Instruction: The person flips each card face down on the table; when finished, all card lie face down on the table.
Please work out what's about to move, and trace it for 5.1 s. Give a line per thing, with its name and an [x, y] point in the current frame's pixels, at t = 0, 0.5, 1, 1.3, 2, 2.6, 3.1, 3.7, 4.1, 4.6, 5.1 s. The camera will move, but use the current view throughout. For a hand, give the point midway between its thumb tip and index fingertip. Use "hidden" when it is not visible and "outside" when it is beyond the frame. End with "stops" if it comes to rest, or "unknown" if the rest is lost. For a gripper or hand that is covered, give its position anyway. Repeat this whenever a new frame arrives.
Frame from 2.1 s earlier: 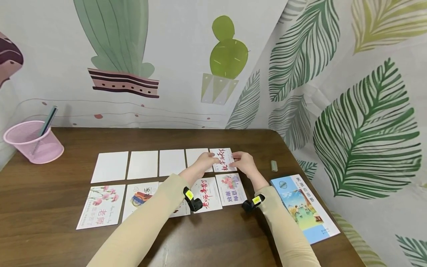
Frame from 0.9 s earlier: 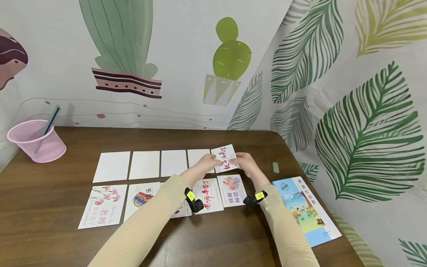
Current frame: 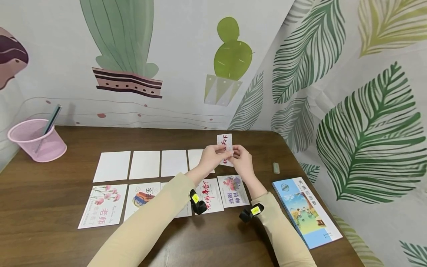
white card with red calligraphy: [225, 150] [226, 150] [226, 152] [228, 153] [228, 155] [227, 158] [226, 159] stops
left hand: [230, 149] [232, 151] [228, 151] [224, 152] [219, 154] [219, 157] [221, 161] [221, 162] [222, 160] [188, 171] [119, 178]
right hand: [229, 152] [226, 154] [227, 156] [234, 153] [237, 154] [236, 156] [235, 158] [235, 158] [232, 156] [201, 164] [148, 179]

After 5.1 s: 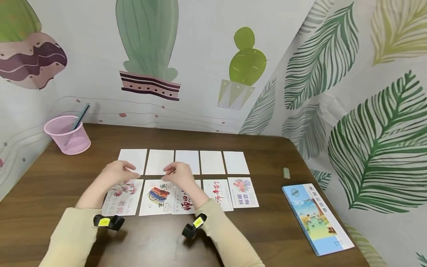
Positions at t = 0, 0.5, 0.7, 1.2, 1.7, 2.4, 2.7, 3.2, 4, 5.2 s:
card with pink carnations: [123, 197] [122, 197] [120, 198] [120, 197] [120, 197] [120, 196] [119, 196] [119, 187] [124, 166] [128, 169]
left hand: [137, 173] [110, 179] [110, 181] [110, 185] [112, 185] [118, 185] [117, 191] [115, 181] [120, 168] [119, 156]
right hand: [163, 175] [132, 186] [130, 187] [130, 193] [129, 193] [127, 191] [127, 190] [130, 177] [120, 165] [139, 167]

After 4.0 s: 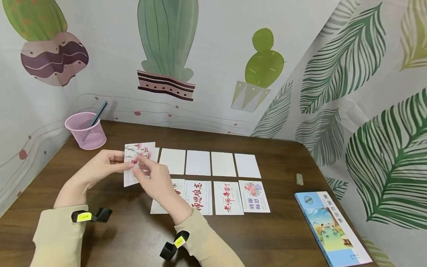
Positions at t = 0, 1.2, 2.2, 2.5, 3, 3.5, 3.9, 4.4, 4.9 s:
card with pink carnations: [139, 164] [143, 167] [135, 190] [134, 192] stops
left hand: [134, 165] [134, 153] [126, 180] [126, 182] [126, 182] [143, 177] [163, 180] [168, 186] [168, 187]
right hand: [135, 162] [152, 165] [149, 181] [149, 182] [150, 182] [160, 175] [176, 177] [175, 186] [175, 186]

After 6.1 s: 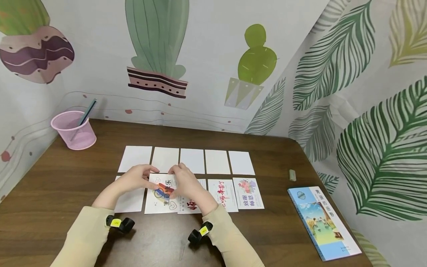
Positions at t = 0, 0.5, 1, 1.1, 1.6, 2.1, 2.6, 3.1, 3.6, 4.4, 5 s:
card with blue and orange cartoon: [162, 194] [162, 187] [160, 179] [159, 172] [163, 166] [168, 169] [169, 171] [164, 181] [161, 187] [161, 192] [161, 192]
left hand: [160, 181] [160, 185] [155, 177] [154, 172] [161, 167] [170, 172] [163, 170] [153, 169] [154, 177] [154, 182] [154, 182]
right hand: [169, 186] [170, 179] [171, 170] [171, 165] [162, 163] [166, 162] [177, 165] [172, 174] [174, 177] stops

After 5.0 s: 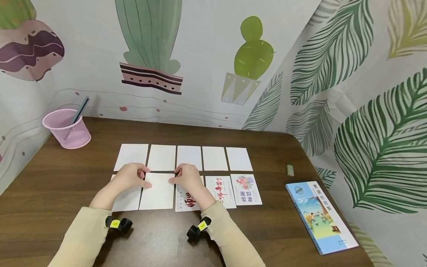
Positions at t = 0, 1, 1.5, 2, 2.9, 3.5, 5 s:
white card with bold dark red calligraphy: [189, 194] [189, 194] [190, 194] [190, 192] [190, 188] [190, 180] [190, 165]
left hand: [150, 181] [178, 181] [187, 187] [188, 187] [188, 179] [185, 177] [193, 162]
right hand: [172, 177] [193, 177] [195, 183] [195, 184] [195, 181] [199, 169] [193, 164]

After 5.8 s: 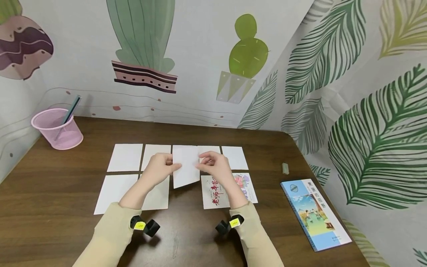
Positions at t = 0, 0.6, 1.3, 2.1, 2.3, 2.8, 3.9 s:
white card with bold dark red calligraphy: [186, 166] [187, 183] [186, 189] stops
left hand: [177, 168] [181, 177] [177, 177] [176, 178] [177, 176] [190, 177] [210, 187]
right hand: [197, 162] [197, 169] [195, 175] [194, 175] [195, 174] [211, 172] [218, 181]

